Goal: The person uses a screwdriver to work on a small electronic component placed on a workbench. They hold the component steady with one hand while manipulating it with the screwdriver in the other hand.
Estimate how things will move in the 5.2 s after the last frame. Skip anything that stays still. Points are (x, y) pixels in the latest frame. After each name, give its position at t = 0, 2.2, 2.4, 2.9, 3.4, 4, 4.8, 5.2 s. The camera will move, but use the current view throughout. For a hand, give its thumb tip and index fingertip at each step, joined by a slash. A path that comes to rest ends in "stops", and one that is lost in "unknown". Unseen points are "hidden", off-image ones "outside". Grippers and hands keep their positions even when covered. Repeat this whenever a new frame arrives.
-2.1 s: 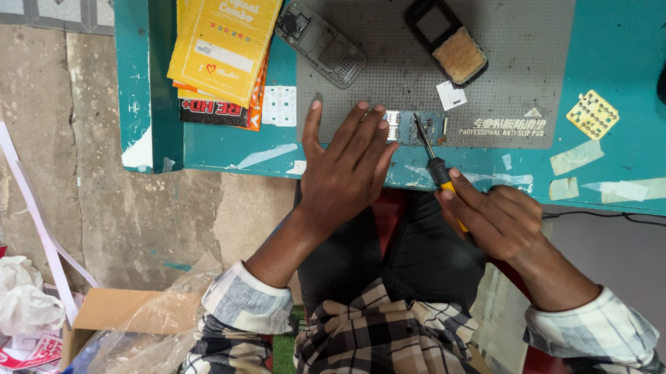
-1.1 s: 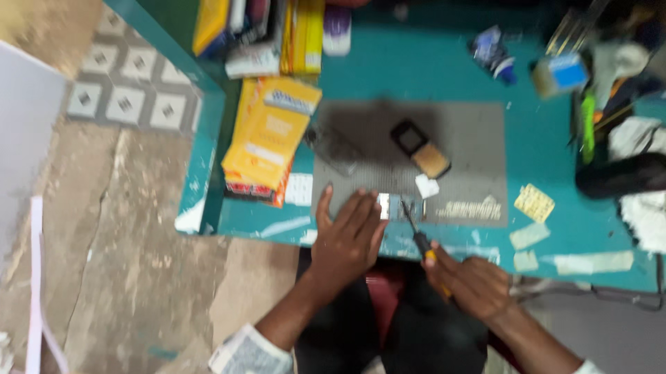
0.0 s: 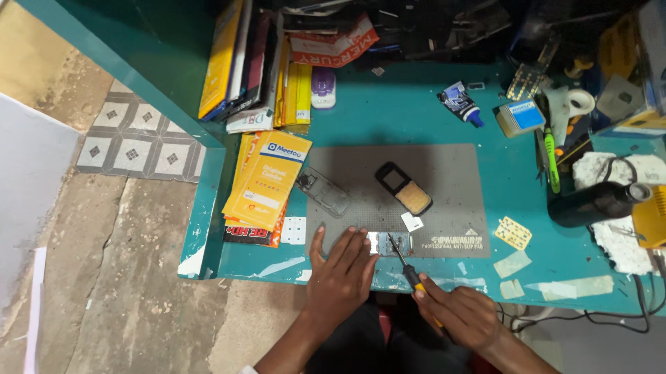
right hand: (422, 294)/(422, 286) (425, 298)/(425, 294) (427, 300)/(428, 297) (426, 304)/(430, 303) (426, 300)/(426, 293) stops

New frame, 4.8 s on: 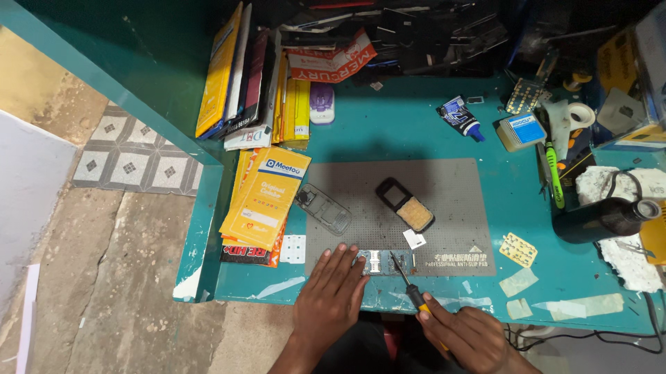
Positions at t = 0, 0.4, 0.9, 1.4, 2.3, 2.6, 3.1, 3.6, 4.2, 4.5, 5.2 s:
yellow and black screwdriver-like tool: (416, 297) (416, 298) (417, 298) (416, 297) (417, 296) (418, 298) (420, 305) (424, 309) stops
right hand: (429, 317)/(428, 306) (429, 318)/(428, 307) (428, 318)/(428, 308) (429, 318)/(429, 306) (430, 316)/(429, 306) (429, 315)/(430, 309) (432, 323)/(434, 320) stops

